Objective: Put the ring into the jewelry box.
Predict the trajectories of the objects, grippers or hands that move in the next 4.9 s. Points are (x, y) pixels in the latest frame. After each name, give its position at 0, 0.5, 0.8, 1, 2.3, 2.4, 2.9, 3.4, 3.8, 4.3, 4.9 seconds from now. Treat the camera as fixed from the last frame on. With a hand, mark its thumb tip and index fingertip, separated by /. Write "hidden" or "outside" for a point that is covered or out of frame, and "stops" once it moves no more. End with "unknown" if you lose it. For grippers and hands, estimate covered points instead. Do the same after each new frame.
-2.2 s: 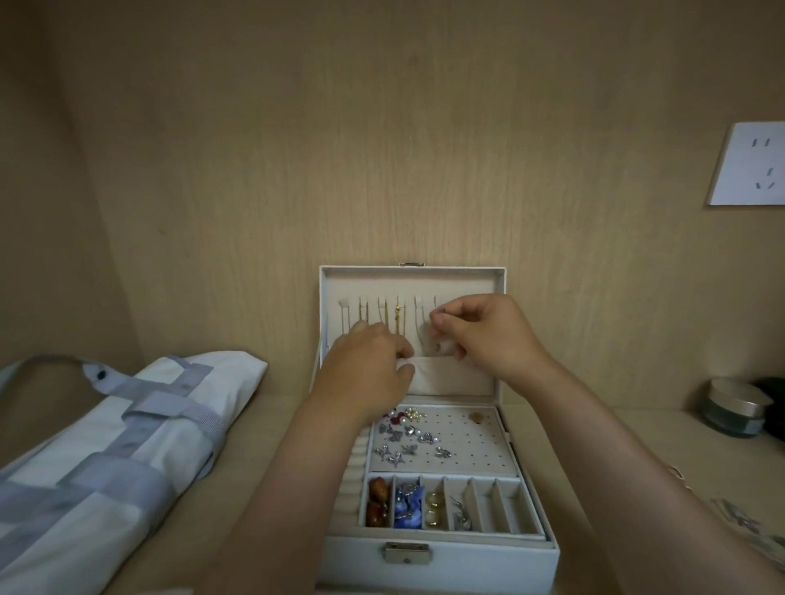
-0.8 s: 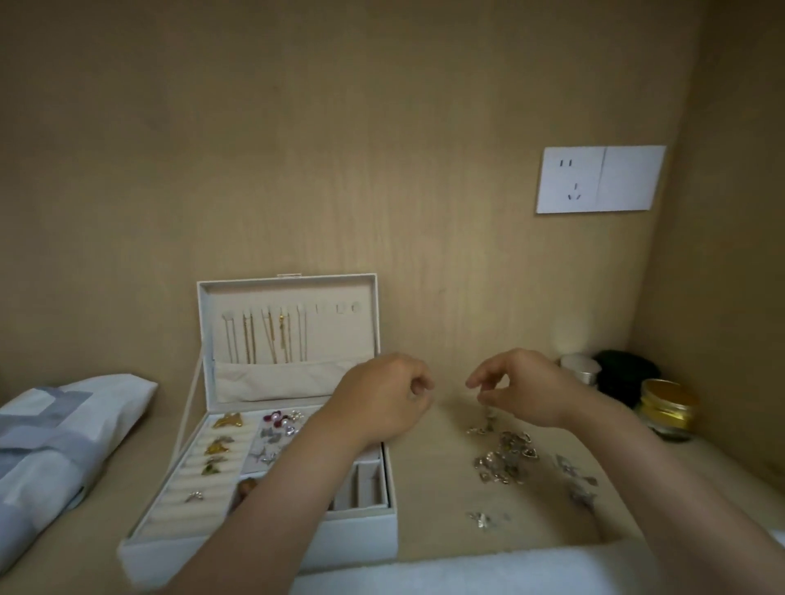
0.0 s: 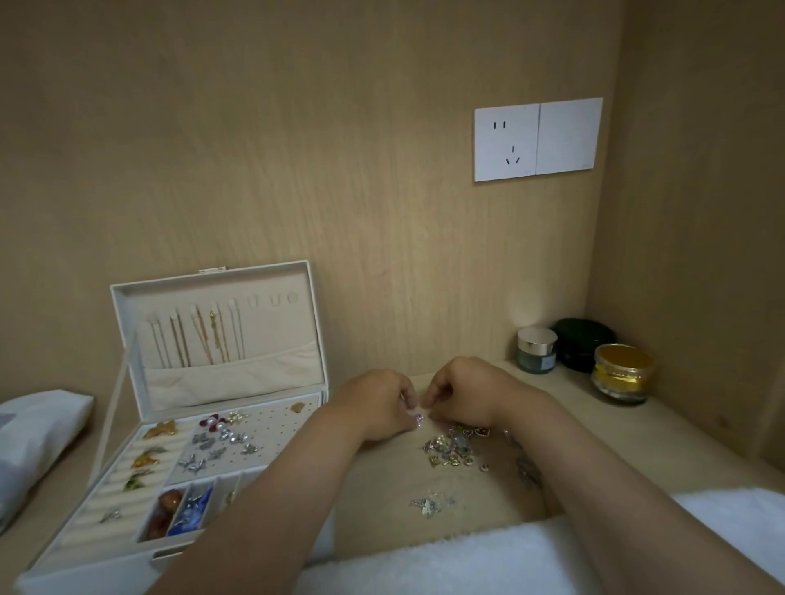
yellow-green gem drop earring: (420, 416) (417, 384) (426, 361) (430, 357) hidden hidden hidden (362, 391) (272, 446) (280, 474) (272, 505)
yellow-green gem drop earring: (455, 436) (455, 436) (455, 436) (455, 436) (449, 434) (446, 426) (414, 411) (351, 390) (260, 445) (270, 476) (263, 512)
left hand: (417, 418)/(414, 410) (417, 381)/(416, 382) (423, 358)/(420, 346) (423, 353)/(425, 352) (425, 416)/(429, 416) (422, 413)/(427, 416) (416, 400)/(416, 405) (333, 374)/(337, 368) (254, 447)/(257, 443) (259, 478)/(270, 466) (255, 474)/(267, 456)
right hand: (433, 412)/(424, 406) (425, 382)/(422, 384) (430, 362)/(428, 361) (436, 358)/(431, 362) (448, 424)/(445, 422) (443, 416)/(446, 419) (427, 396)/(422, 401) (355, 376)/(350, 378) (271, 425)/(261, 412) (291, 454)/(269, 445) (271, 476)/(265, 480)

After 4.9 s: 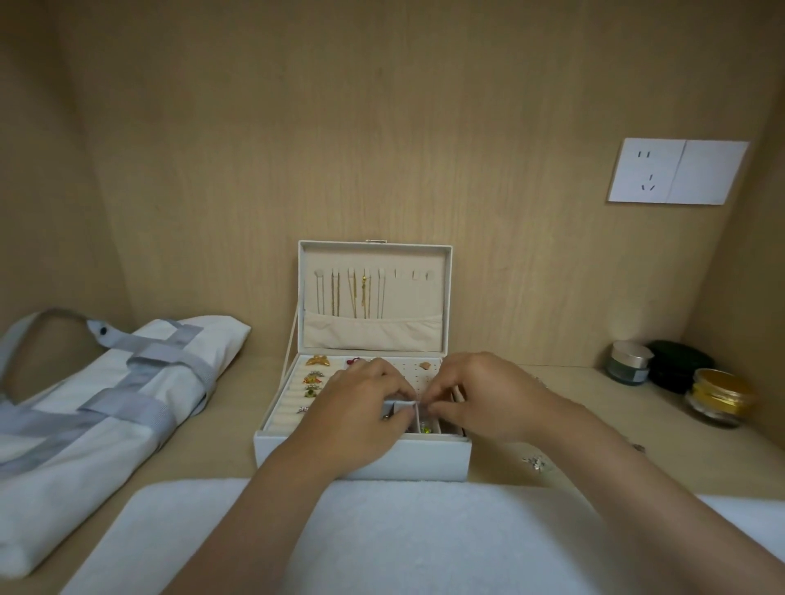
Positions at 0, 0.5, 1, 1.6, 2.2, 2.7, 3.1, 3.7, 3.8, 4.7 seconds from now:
silver pendant necklace: (536, 464) (536, 464) (535, 456) (541, 427) (512, 408) (465, 338) (409, 325) (389, 309) (395, 315) (401, 329)
left hand: (414, 403)/(419, 392) (447, 396)/(450, 383) (533, 436)/(535, 429) (557, 397)/(546, 384) (530, 367)/(532, 369) (464, 311)/(464, 316) (390, 304)/(398, 306) (380, 305)/(395, 298) (380, 308)/(392, 304) (389, 310)/(388, 310)
right hand: (427, 406)/(422, 409) (496, 395)/(486, 391) (544, 465)/(534, 453) (548, 382)/(547, 382) (547, 361)/(547, 363) (499, 348)/(480, 353) (419, 335)/(421, 341) (395, 317)/(395, 323) (400, 316)/(400, 320) (397, 313)/(394, 320)

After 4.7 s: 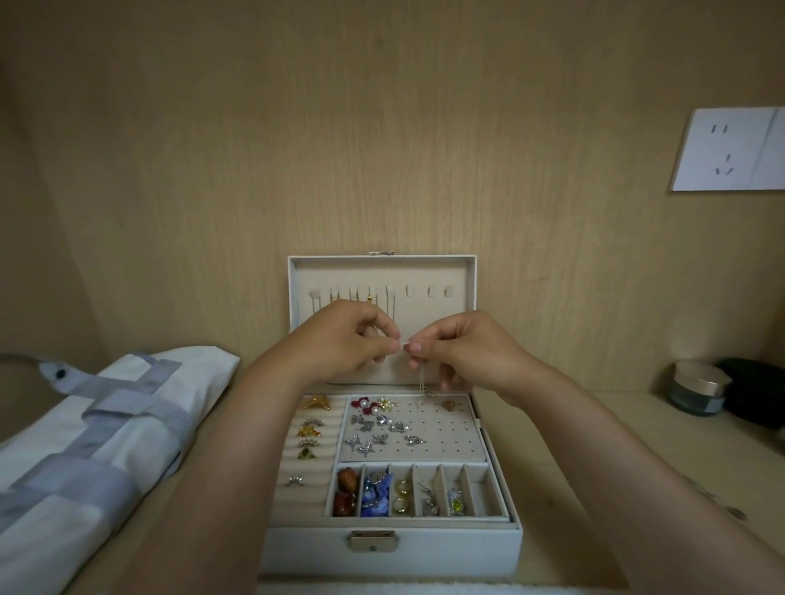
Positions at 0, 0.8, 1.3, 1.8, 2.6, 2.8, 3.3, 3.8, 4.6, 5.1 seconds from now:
silver pendant necklace: (417, 362) (413, 364) (420, 352) (407, 314) (401, 302) (406, 308) (410, 318) (421, 313) (409, 322) (409, 320)
left hand: (402, 341)/(400, 340) (407, 345)/(408, 334) (395, 328)/(404, 341) (393, 306)/(389, 316) (381, 317)/(375, 342) (391, 323)/(394, 344) (394, 331)/(413, 334) (432, 350)/(443, 352) (410, 334)/(417, 338) (404, 353)/(404, 342)
right hand: (411, 344)/(408, 352) (414, 339)/(411, 350) (430, 326)/(430, 345) (419, 301)/(422, 311) (426, 294)/(424, 299) (416, 322)/(409, 332) (396, 355)/(395, 365) (426, 320)/(424, 328) (412, 359)/(415, 370) (421, 306)/(415, 311)

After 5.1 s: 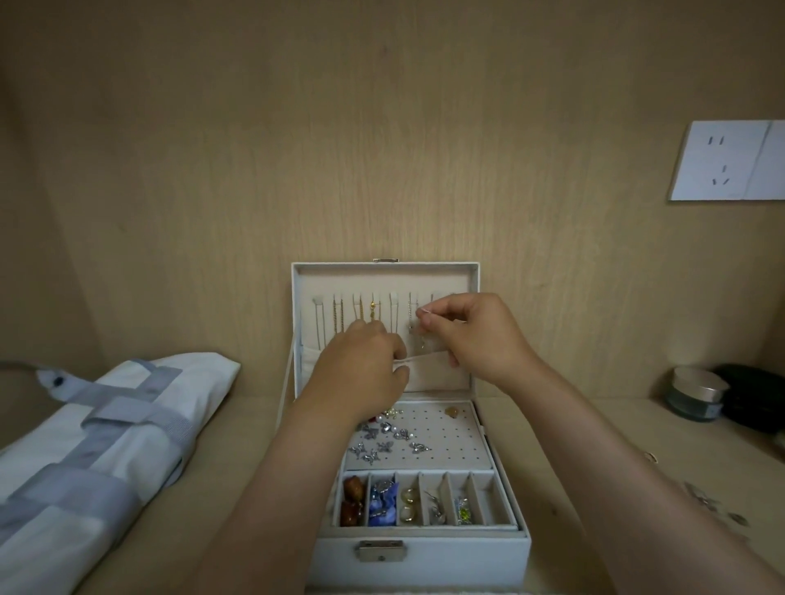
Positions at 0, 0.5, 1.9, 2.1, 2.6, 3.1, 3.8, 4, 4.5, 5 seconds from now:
gold rhinestone earrings: hidden hidden (592, 492) (592, 491) (586, 485) (585, 432) (559, 391) (501, 381) (396, 402) (391, 408)
left hand: (408, 359)/(407, 348) (412, 357)/(407, 355) (583, 487)/(578, 478) (589, 478)/(590, 469) (585, 482)/(598, 478) (595, 419)/(575, 407) (540, 376)/(542, 376) (419, 378)/(434, 377) (374, 399)/(392, 397) (378, 403)/(396, 399)
right hand: (425, 313)/(420, 317) (418, 355)/(405, 352) (600, 482)/(585, 477) (608, 474)/(593, 471) (607, 467)/(591, 464) (592, 442)/(584, 412) (569, 390)/(559, 382) (508, 373)/(502, 366) (407, 397)/(404, 395) (397, 403)/(393, 397)

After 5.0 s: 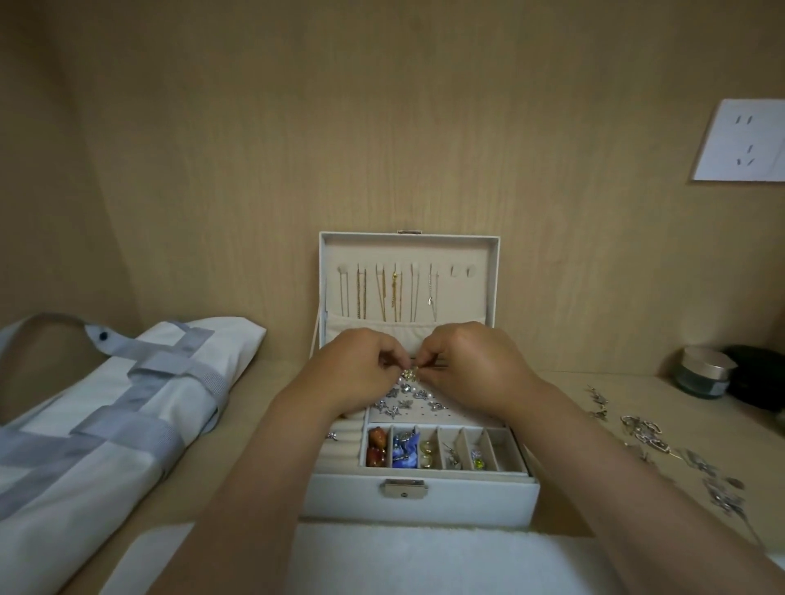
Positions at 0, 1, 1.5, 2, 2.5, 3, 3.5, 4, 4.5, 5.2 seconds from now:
small silver earring: hidden hidden hidden (612, 416) (612, 416) (608, 418) (610, 422) (600, 424) (510, 378) (456, 362)
left hand: (397, 366)/(414, 363) (411, 366)/(423, 363) (457, 361)/(468, 360) (557, 393)/(563, 380) (554, 414)/(570, 421) (564, 429)/(565, 430) (587, 391)/(585, 397) (556, 385)/(559, 384) (476, 371)/(489, 367) (465, 392)/(468, 387)
right hand: (415, 366)/(411, 361) (415, 378)/(420, 373) (517, 355)/(515, 353) (646, 413)/(623, 401) (628, 416)/(610, 408) (606, 423)/(614, 439) (601, 432)/(604, 438) (595, 413)/(590, 421) (520, 375)/(514, 377) (461, 357)/(456, 360)

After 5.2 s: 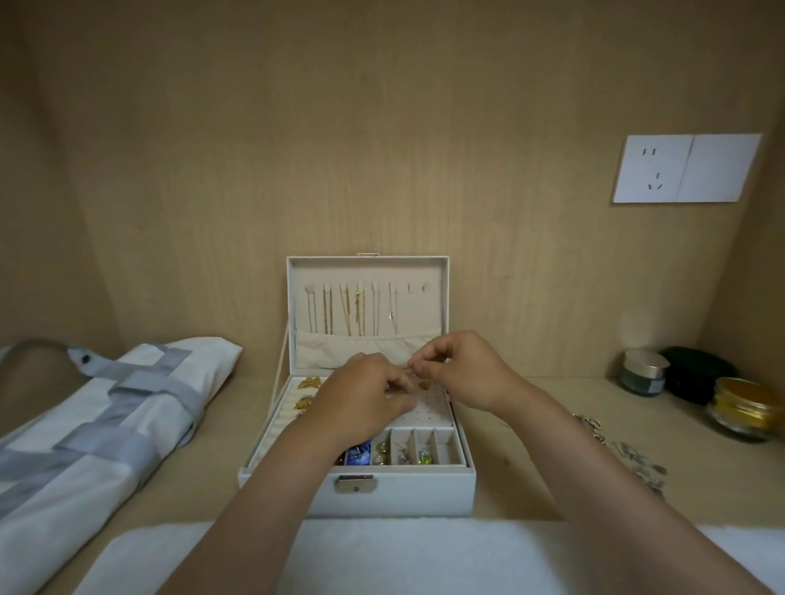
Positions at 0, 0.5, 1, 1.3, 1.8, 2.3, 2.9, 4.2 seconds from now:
small silver earring: (410, 369) (371, 367) (366, 378) (368, 404) (370, 406) (392, 413) hidden hidden
left hand: (417, 396)/(421, 392) (370, 369)/(372, 370) (361, 379)/(366, 379) (359, 408)/(379, 403) (364, 407)/(378, 401) (378, 416)/(394, 408) (379, 374)/(387, 353) (372, 368)/(375, 372)
right hand: (416, 365)/(411, 368) (377, 361)/(375, 361) (374, 378)/(371, 372) (375, 407)/(377, 405) (373, 410)/(381, 412) (410, 399)/(403, 395) (389, 357)/(384, 369) (366, 386)/(365, 371)

